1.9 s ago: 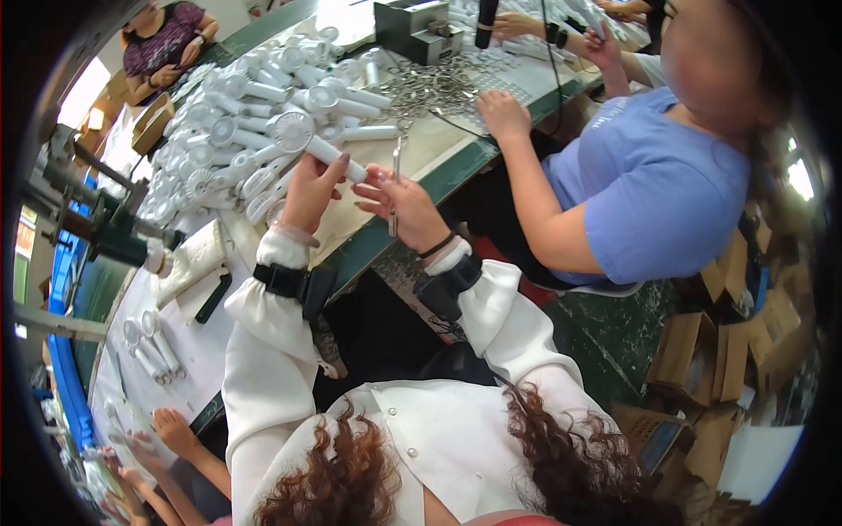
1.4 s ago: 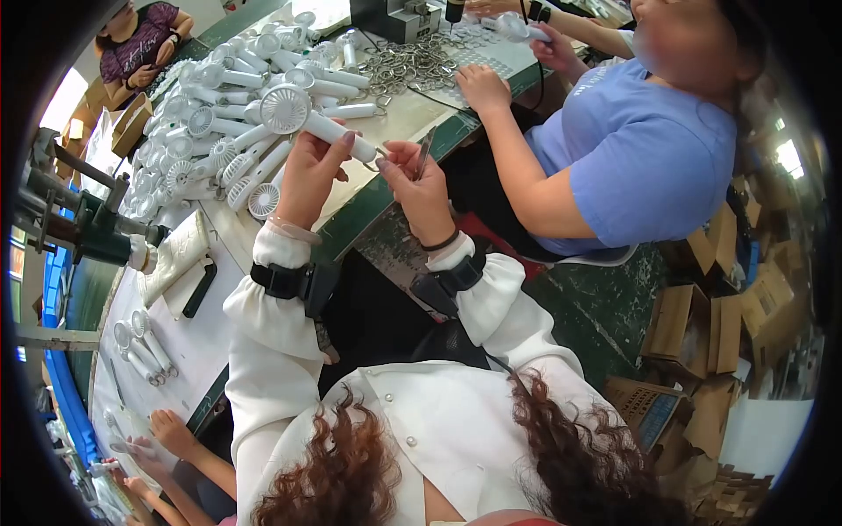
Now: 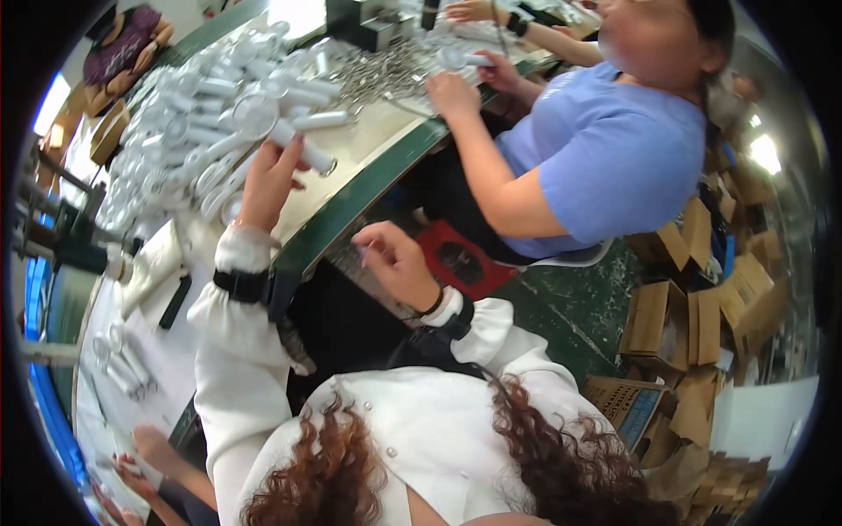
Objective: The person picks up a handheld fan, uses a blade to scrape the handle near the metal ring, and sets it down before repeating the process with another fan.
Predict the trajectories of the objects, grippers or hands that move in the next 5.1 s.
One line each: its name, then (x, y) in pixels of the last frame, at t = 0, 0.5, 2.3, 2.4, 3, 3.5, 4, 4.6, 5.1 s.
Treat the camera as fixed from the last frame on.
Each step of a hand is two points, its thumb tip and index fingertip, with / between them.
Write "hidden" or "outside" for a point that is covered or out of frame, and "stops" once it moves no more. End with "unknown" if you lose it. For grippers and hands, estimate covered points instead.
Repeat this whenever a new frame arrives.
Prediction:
white handheld fan with metal ring: (280, 131) (280, 136) (289, 150) (289, 149) (275, 148) (202, 321) (156, 400) (195, 345) (200, 346)
thin metal scraping blade: (372, 246) (378, 251) (381, 255) (381, 254) (369, 261) (270, 397) (218, 490) (259, 297) (268, 300)
left hand: (299, 136)/(302, 147) (291, 146)/(295, 155) (308, 165)/(293, 166) (308, 166)/(292, 164) (306, 173)/(292, 173) (234, 331)/(221, 312) (162, 405)/(156, 379) (207, 349)/(204, 322) (216, 347)/(207, 320)
right hand: (368, 252)/(361, 241) (366, 258)/(360, 248) (363, 262)/(356, 254) (363, 262)/(356, 254) (357, 265)/(350, 259) (273, 405)/(232, 404) (231, 492)/(185, 488) (248, 320)/(231, 303) (257, 326)/(245, 318)

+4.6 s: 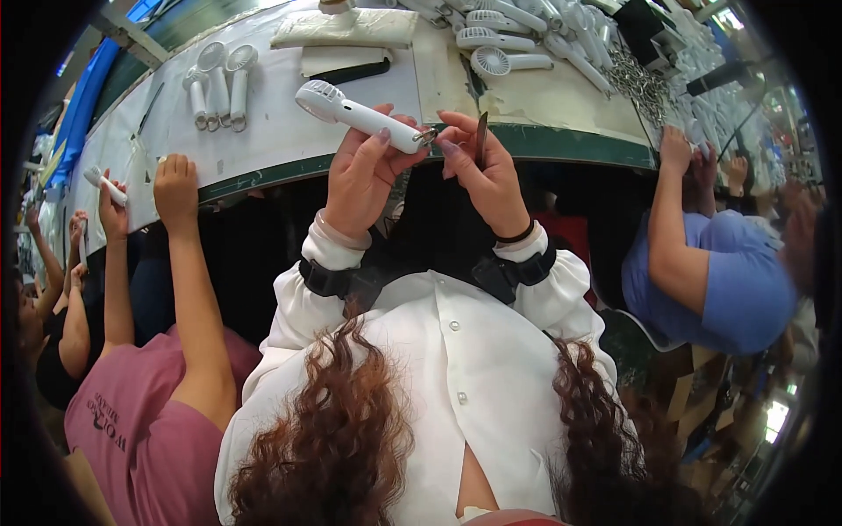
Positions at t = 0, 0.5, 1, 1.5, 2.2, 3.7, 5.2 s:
white handheld fan with metal ring: (360, 117) (354, 123) (342, 125) (188, 163) (167, 173) (152, 180) (83, 183)
thin metal scraping blade: (482, 141) (486, 150) (475, 128) (379, 113) (317, 97) (280, 91) (360, 152)
left hand: (376, 131)/(391, 108) (389, 138)/(396, 109) (381, 140)/(388, 112) (280, 143)/(283, 112) (263, 144)/(273, 110) (252, 145)/(254, 114) (119, 174)/(106, 186)
right hand: (449, 146)/(443, 119) (445, 159)/(445, 142) (432, 135)/(427, 123) (345, 129)/(333, 119) (294, 129)/(296, 119) (270, 129)/(273, 120) (359, 149)/(356, 144)

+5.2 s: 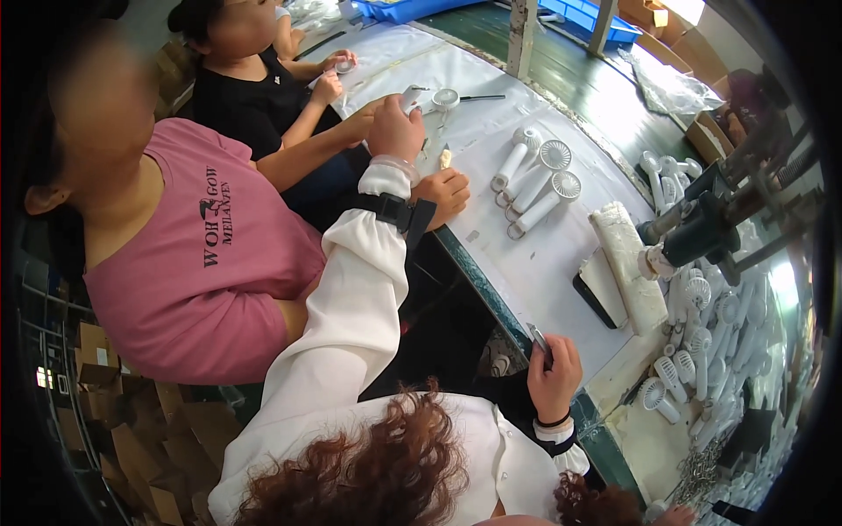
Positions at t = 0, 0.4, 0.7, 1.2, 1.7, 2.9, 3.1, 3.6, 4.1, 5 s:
white handheld fan with metal ring: (407, 101) (406, 95) (398, 92) (432, 119) (432, 119) (432, 119) (432, 119) (432, 119) (432, 119) hidden
white handheld fan with metal ring: (545, 205) (545, 205) (545, 205) (545, 205) (545, 205) (535, 241) (501, 244) (480, 269) (478, 299) (473, 299)
thin metal scraping blade: (541, 346) (542, 344) (541, 340) (545, 342) (523, 326) (577, 301) (542, 292) (554, 268) (537, 263) (536, 279)
left hand: (418, 112)/(401, 100) (417, 109)/(410, 90) (414, 109)/(407, 88) (460, 157)/(446, 134) (466, 199)/(447, 166) (530, 248)/(519, 250) (506, 249)/(510, 258) (483, 307)/(491, 309) (478, 315)/(479, 288) (468, 304)/(472, 292)
right hand: (543, 343)/(545, 340) (544, 342)/(546, 339) (542, 340)/(545, 337) (547, 339)/(549, 335) (532, 334)/(532, 299) (549, 302)/(543, 292) (536, 285)/(516, 275) (548, 253)/(521, 249) (520, 262)/(500, 268) (525, 283)/(522, 264)

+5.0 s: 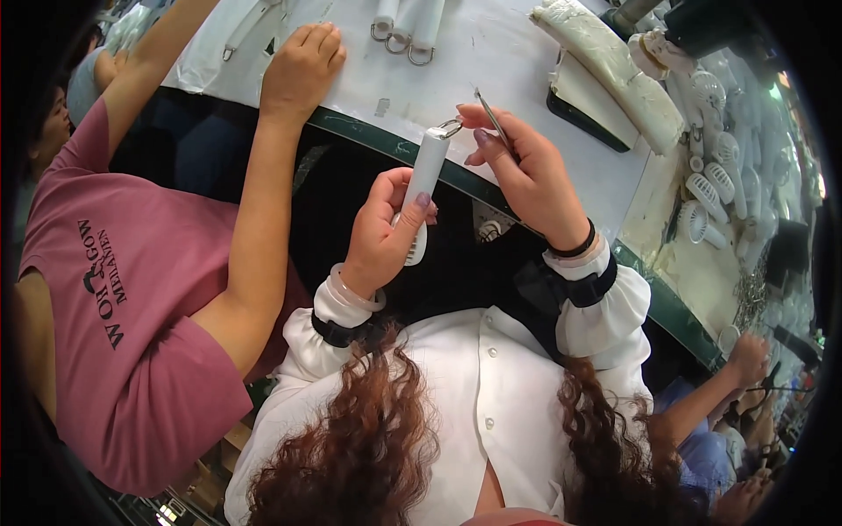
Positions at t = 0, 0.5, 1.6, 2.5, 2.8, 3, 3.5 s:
white handheld fan with metal ring: (421, 192) (425, 200) (443, 193) (410, 185) (404, 188) (407, 186) (403, 178)
thin metal scraping blade: (496, 125) (491, 126) (519, 98) (449, 104) (447, 125) (465, 145) (480, 161)
left hand: (423, 198)/(421, 179) (420, 201)/(429, 183) (422, 183)/(452, 172) (401, 170)/(427, 180) (391, 166)/(422, 180) (383, 165)/(413, 177) (388, 158)/(414, 179)
right hand: (483, 137)/(467, 114) (480, 143)/(461, 118) (493, 118)/(473, 100) (476, 125)/(463, 101) (479, 151)/(456, 117) (491, 158)/(455, 120) (492, 178)/(460, 138)

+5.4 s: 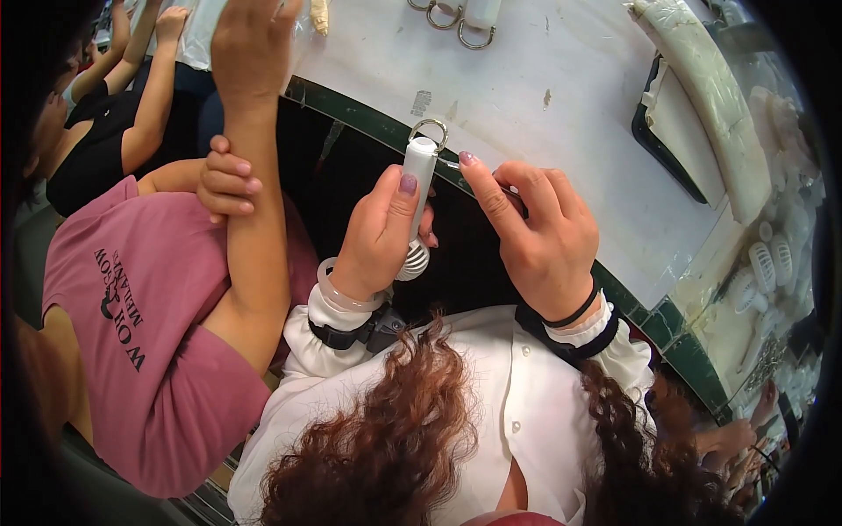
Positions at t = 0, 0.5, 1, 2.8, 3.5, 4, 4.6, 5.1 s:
white handheld fan with metal ring: (413, 201) (414, 210) (413, 212) (413, 213) (412, 211) (417, 226) (462, 197) (569, 74)
thin metal scraping blade: (489, 183) (492, 194) (494, 194) (498, 194) (497, 190) (516, 182) (577, 102) (679, 188)
left hand: (408, 176)/(426, 201) (408, 185)/(425, 207) (408, 187)/(423, 208) (414, 186)/(421, 211) (412, 183)/(424, 208) (406, 189)/(439, 215) (440, 227)/(488, 158) (580, 85)/(559, 70)
right hand: (513, 203)/(471, 158) (514, 210)/(472, 170) (513, 212)/(472, 173) (514, 209)/(476, 170) (509, 208)/(475, 165) (502, 183)/(501, 135) (533, 132)/(517, 114) (658, 176)/(647, 142)

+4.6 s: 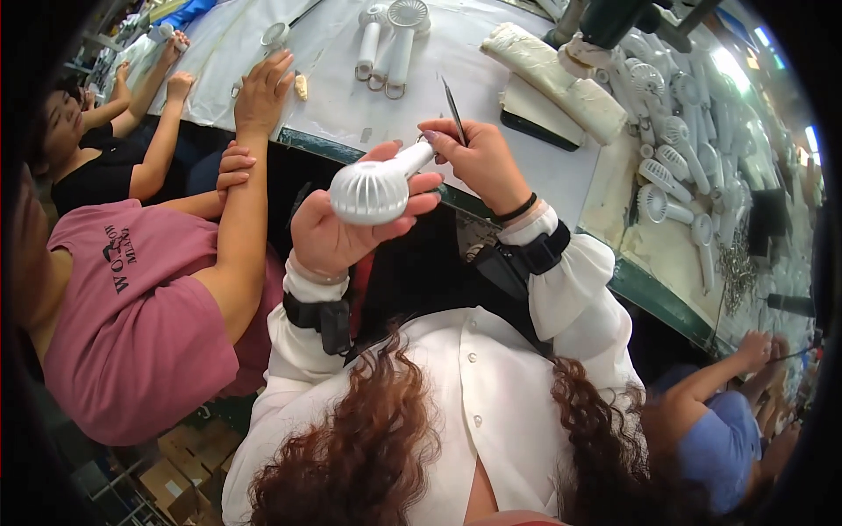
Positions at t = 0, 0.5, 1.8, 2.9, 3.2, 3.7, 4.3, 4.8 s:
white handheld fan with metal ring: (389, 176) (445, 96) (442, 110) (445, 106) (468, 123) (429, 212) (404, 223) (399, 224)
thin metal scraping blade: (454, 112) (539, 141) (566, 161) (560, 159) (560, 156) (450, 132) (429, 133) (425, 124)
left hand: (374, 162)/(400, 144) (450, 98)/(441, 98) (463, 132)/(439, 128) (464, 134)/(435, 134) (473, 153)/(451, 129) (431, 210)/(444, 179) (403, 188)/(427, 209) (399, 190)/(421, 209)
right hand: (429, 135)/(421, 131) (519, 138)/(506, 122) (537, 158)/(525, 141) (532, 159)/(522, 141) (531, 157)/(522, 140) (454, 143)/(443, 130) (426, 154)/(419, 140) (427, 155)/(422, 140)

